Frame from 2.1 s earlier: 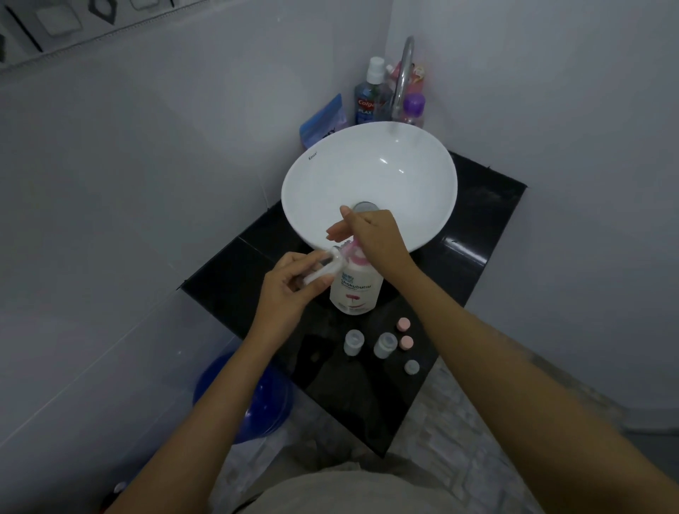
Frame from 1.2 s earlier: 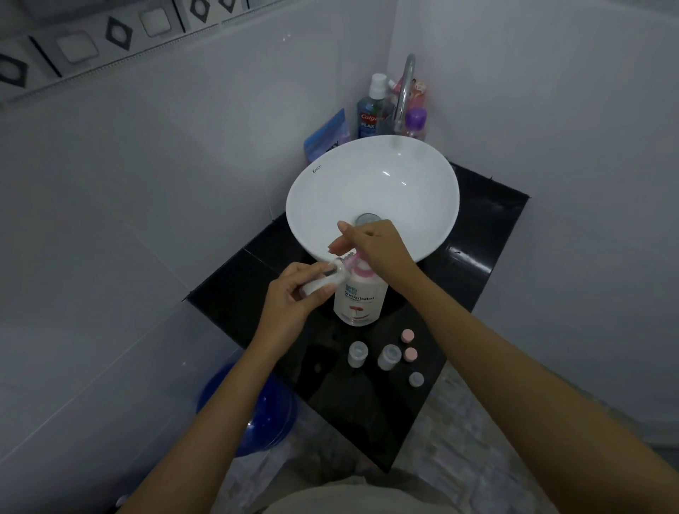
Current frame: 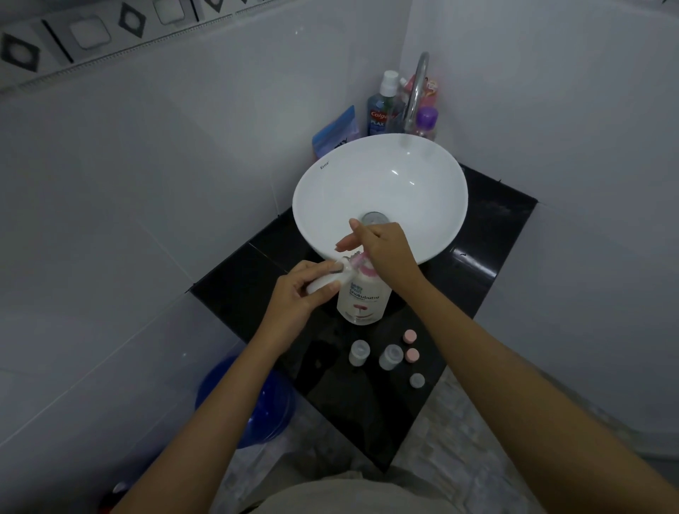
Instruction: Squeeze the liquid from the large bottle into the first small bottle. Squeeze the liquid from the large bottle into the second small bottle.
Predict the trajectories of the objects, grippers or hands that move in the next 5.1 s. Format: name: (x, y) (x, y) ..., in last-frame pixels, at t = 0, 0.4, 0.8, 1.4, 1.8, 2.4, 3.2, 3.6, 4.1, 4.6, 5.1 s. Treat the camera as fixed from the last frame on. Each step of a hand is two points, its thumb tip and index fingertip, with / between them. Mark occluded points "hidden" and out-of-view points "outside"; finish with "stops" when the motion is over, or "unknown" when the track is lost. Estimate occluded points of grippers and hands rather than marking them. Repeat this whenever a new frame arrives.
small clear bottle: (330, 278) (338, 289) (339, 286) (333, 282) (319, 339) (324, 351) stops
small frosted bottle: (359, 353) (359, 353) (359, 353) (359, 353) (359, 353) (359, 353) (358, 355) (340, 296) (342, 278) (344, 283) (341, 278)
left hand: (336, 286)/(343, 265) (349, 299)/(347, 269) (350, 295)/(348, 268) (341, 296)/(339, 271) (329, 354)/(327, 331) (330, 366)/(331, 346) (365, 358)/(365, 340) (349, 304)/(346, 281) (355, 285)/(349, 258) (357, 287)/(354, 266) (358, 277)/(358, 257)
right hand: (355, 220)/(341, 243) (349, 225)/(342, 246) (347, 225)/(345, 239) (354, 224)/(348, 243) (354, 228)/(348, 240) (361, 224)/(350, 239) (361, 224)/(349, 242) (354, 223)/(347, 239) (357, 217)/(347, 245) (355, 230)/(342, 257) (352, 218)/(340, 247)

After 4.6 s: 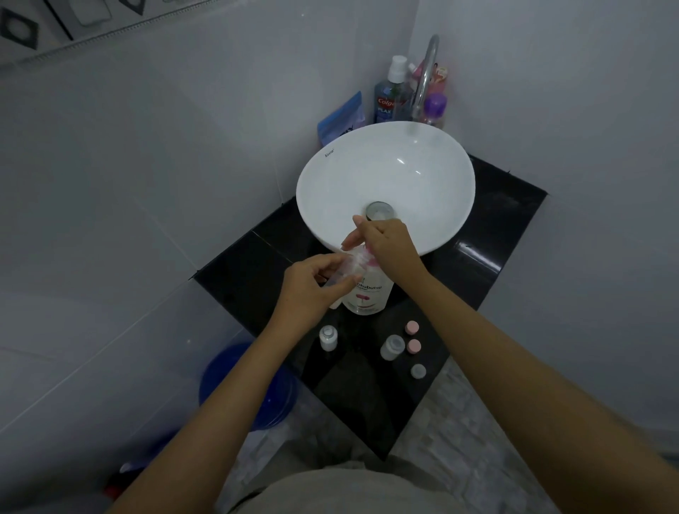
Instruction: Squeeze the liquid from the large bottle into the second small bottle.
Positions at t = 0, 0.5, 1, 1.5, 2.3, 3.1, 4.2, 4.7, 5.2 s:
small frosted bottle: (346, 270) (343, 264) (341, 261) (340, 263) (339, 257) (338, 261) (338, 264) (343, 265) (342, 269)
left hand: (359, 275)/(356, 254) (360, 265)/(360, 245) (352, 266)/(353, 244) (352, 270)/(352, 244) (350, 266)/(354, 245) (349, 270)/(354, 249) (350, 268)/(355, 248) (357, 270)/(359, 239) (351, 274)/(350, 248)
right hand: (358, 218)/(345, 244) (355, 205)/(343, 235) (360, 206)/(344, 229) (359, 208)/(344, 230) (363, 208)/(345, 231) (360, 210)/(344, 233) (365, 215)/(345, 239) (365, 208)/(348, 230) (364, 208)/(349, 230)

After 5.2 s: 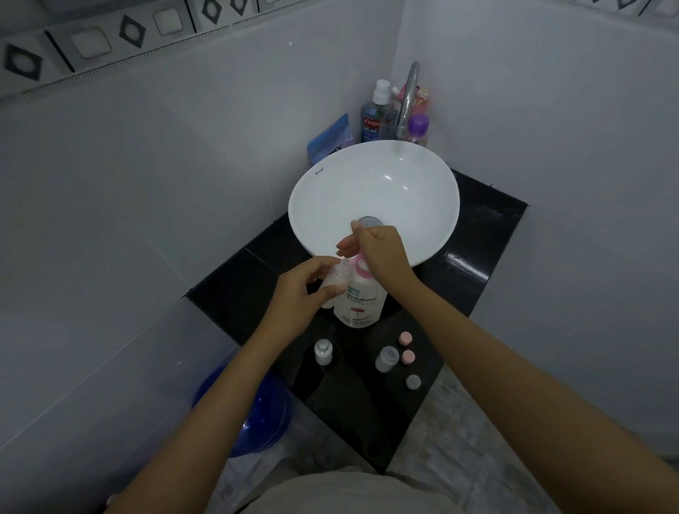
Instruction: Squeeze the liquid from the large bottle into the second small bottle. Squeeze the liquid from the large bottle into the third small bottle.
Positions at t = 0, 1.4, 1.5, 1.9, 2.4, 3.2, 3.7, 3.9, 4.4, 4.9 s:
small frosted bottle: (335, 283) (361, 358) (361, 357) hidden hidden (357, 355) stops
small frosted bottle: (386, 359) (386, 359) (386, 359) (386, 359) (390, 355) (332, 280) (334, 276) (337, 276) (333, 273) (331, 272)
left hand: (344, 287)/(343, 262) (368, 360)/(364, 346) (367, 359)/(365, 344) (384, 367)/(381, 328) (398, 351)/(388, 339) (345, 284)/(340, 258) (347, 278)/(345, 256) (347, 278)/(346, 261) (348, 272)/(351, 254) (346, 272)/(347, 254)

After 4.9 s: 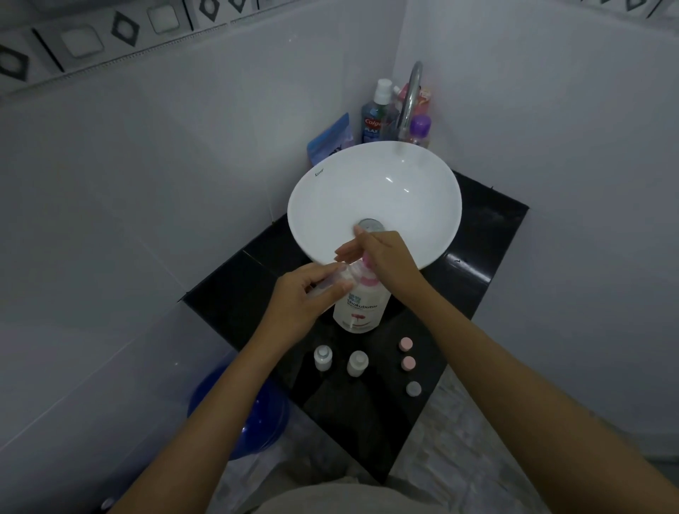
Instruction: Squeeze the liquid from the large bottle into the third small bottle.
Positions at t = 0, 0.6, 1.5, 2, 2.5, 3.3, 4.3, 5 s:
small frosted bottle: (332, 281) (334, 279) (333, 276) (332, 279) (332, 283) (333, 284) (321, 284) (329, 324)
left hand: (348, 281)/(348, 262) (349, 282)/(350, 263) (346, 279)/(346, 259) (346, 282)/(345, 261) (346, 286)/(346, 266) (346, 286)/(346, 264) (330, 284)/(331, 263) (336, 326)/(337, 304)
right hand: (358, 227)/(338, 250) (360, 231)/(340, 251) (359, 227)/(340, 246) (358, 228)/(341, 248) (359, 235)/(339, 256) (362, 233)/(341, 255) (352, 234)/(342, 235) (405, 249)/(397, 247)

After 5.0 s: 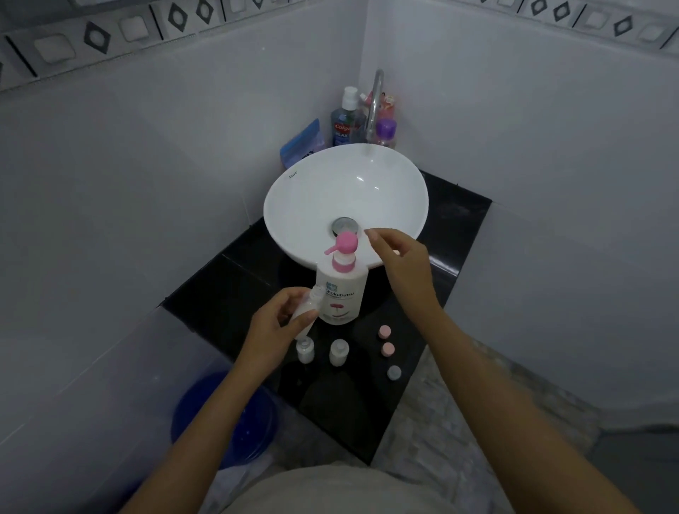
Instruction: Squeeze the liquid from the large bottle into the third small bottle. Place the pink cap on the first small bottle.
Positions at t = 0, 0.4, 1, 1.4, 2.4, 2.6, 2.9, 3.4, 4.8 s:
small frosted bottle: (308, 311) (304, 331) (308, 338) (318, 336) (323, 344) (325, 343) (329, 346) stops
small pink cap: (384, 332) (384, 332) (371, 325) (358, 319) (362, 339) (361, 337) (369, 342) (365, 343) (364, 345)
left hand: (315, 312)/(315, 291) (310, 332)/(312, 306) (314, 337)/(315, 316) (326, 334)/(328, 312) (339, 347)/(342, 322) (339, 345)/(344, 321) (346, 349)/(350, 322) (340, 347)/(346, 323) (341, 351)/(346, 327)
right hand: (374, 235)/(367, 234) (386, 305)/(391, 307) (381, 318)/(388, 320) (361, 326)/(356, 306) (362, 319)/(367, 352) (361, 326)/(360, 324) (367, 317)/(369, 353) (368, 336)/(365, 328) (365, 344)/(360, 339)

